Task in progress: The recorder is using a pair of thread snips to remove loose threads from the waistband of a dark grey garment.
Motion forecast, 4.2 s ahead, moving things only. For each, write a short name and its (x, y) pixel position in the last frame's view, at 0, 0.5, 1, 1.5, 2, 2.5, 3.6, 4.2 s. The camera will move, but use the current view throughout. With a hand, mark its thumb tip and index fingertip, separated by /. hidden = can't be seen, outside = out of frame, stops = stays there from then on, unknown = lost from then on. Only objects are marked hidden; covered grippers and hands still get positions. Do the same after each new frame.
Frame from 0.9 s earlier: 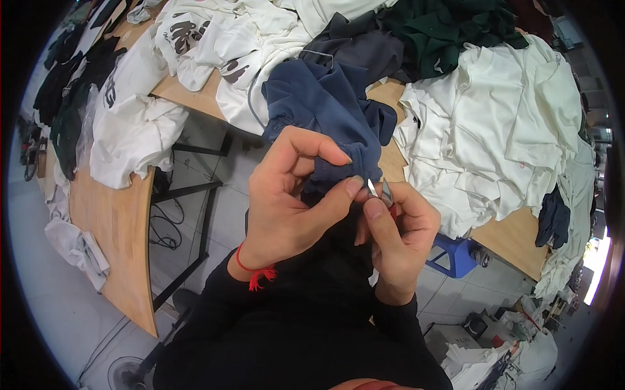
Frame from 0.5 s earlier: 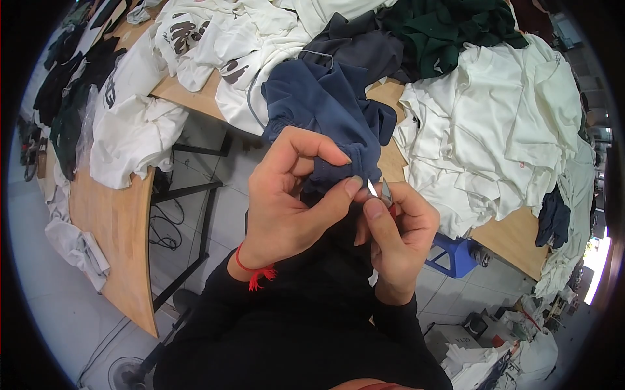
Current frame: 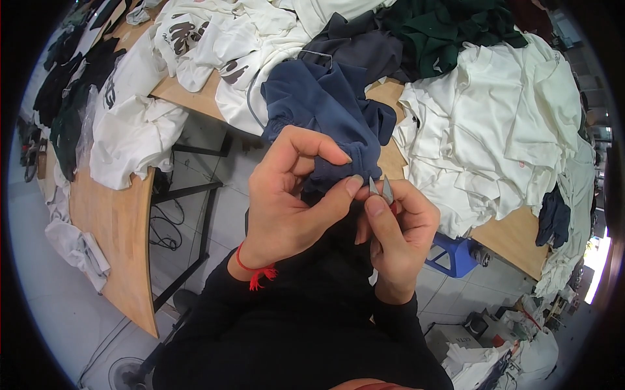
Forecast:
dark blue-grey drawstring garment: (327, 117) (327, 119) (327, 118) (327, 119) (324, 116) (327, 118) (327, 119) (314, 103)
metal thread snips: (384, 195) (411, 191) (410, 225) (402, 224) (413, 225) (402, 225) (400, 228) (425, 205)
left hand: (351, 183)/(337, 152) (352, 183)/(336, 154) (351, 188)/(342, 171) (353, 192)/(345, 176) (345, 178)/(328, 159) (351, 186)/(341, 171) (349, 189)/(339, 176) (359, 152)/(347, 131)
right hand: (370, 199)/(361, 188) (394, 194)/(391, 185) (372, 186)/(401, 185) (372, 187)/(405, 195) (375, 193)/(408, 197) (370, 183)/(396, 192) (367, 188)/(393, 196) (402, 170)/(410, 167)

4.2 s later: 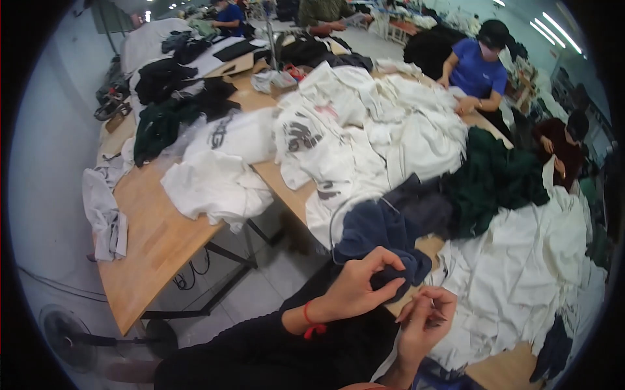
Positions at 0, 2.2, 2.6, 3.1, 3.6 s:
dark blue-grey drawstring garment: (379, 239) (376, 247) (406, 216) (401, 210) (401, 210)
metal thread snips: (433, 321) hidden outside outside (508, 315)
white paper notebook: hidden (406, 39) (406, 39) (406, 39) (331, 67)
left hand: (399, 279)/(397, 264) (401, 242)/(403, 234) (427, 158)/(422, 132) (332, 72)/(329, 84) (315, 87)/(317, 91)

